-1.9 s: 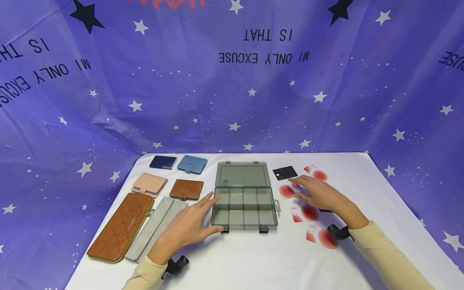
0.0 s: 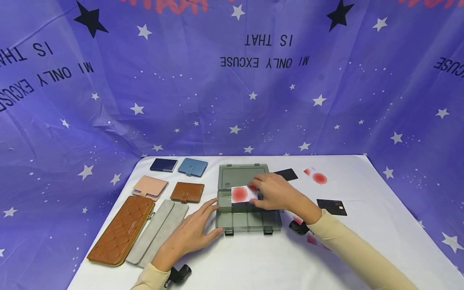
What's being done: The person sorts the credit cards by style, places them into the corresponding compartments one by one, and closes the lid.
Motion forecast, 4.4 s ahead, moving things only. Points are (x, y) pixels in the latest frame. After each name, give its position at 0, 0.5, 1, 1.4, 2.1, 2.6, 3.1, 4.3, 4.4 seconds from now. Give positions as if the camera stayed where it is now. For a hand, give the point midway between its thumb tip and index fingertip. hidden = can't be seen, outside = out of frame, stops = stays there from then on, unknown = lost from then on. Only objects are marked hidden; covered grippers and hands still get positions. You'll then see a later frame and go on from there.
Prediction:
white card with red circle: (244, 194) (232, 199) stops
white card with red circle: (299, 220) (299, 220) (299, 220) (299, 220) (299, 220) (307, 213) (307, 214) (274, 190) (265, 192)
right hand: (250, 195) (236, 201) (232, 203) (247, 194) (299, 207) (308, 214) (309, 215) (279, 188) (270, 189)

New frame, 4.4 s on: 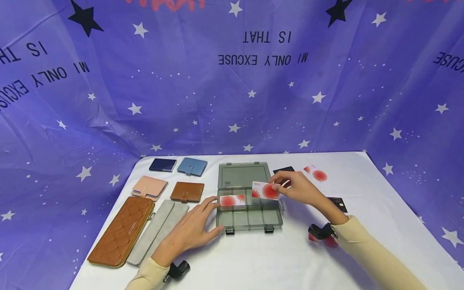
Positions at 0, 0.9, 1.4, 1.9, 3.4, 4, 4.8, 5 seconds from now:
white card with red circle: (265, 191) (232, 200) (231, 200) (232, 200) (232, 200) (232, 200) hidden hidden
white card with red circle: (315, 173) (315, 173) (315, 173) (315, 173) (313, 172) (277, 174) (232, 200) (232, 200)
right hand: (270, 187) (236, 198) (238, 197) (274, 174) (317, 170) (280, 170) (237, 196) (237, 198)

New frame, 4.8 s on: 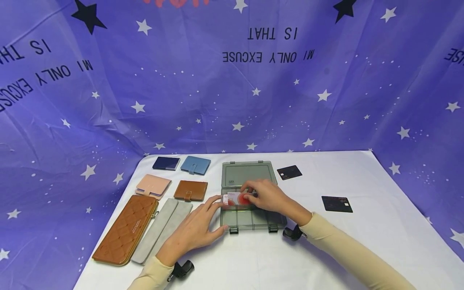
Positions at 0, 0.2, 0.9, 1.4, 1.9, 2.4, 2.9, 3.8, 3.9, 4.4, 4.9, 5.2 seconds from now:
white card with red circle: (332, 236) (332, 236) (332, 236) (332, 236) (325, 232) (329, 233) (323, 224) (256, 193) (251, 195) (240, 193) (235, 198) (235, 198)
right hand: (241, 196) (241, 197) (252, 197) (287, 204) (319, 226) (336, 239) (330, 222) (262, 191) (257, 192) (245, 191) (241, 196) (242, 197)

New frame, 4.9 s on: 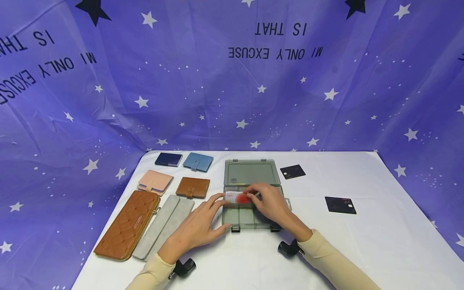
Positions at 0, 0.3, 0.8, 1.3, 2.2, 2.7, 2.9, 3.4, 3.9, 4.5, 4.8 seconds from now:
black credit card: (293, 172) (293, 172) (293, 172) (292, 171) (297, 174) (299, 175) (299, 175) (287, 172) (256, 198) (240, 217) (239, 216)
right hand: (244, 195) (244, 196) (266, 180) (296, 168) (300, 175) (302, 176) (302, 173) (292, 170) (260, 193) (243, 214) (243, 212)

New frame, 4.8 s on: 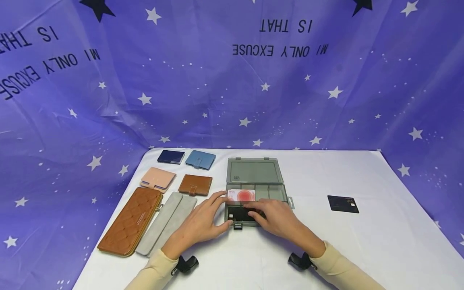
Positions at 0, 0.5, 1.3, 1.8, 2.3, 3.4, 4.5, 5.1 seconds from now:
black credit card: (343, 204) (343, 204) (343, 204) (343, 204) (341, 205) (260, 200) (242, 214) (241, 214)
left hand: (230, 212) (230, 211) (231, 212) (230, 212) (231, 212) (231, 212) (232, 207) (226, 159)
right hand: (245, 211) (259, 203) (338, 195) (351, 207) (350, 202) (268, 192) (250, 212) (269, 165)

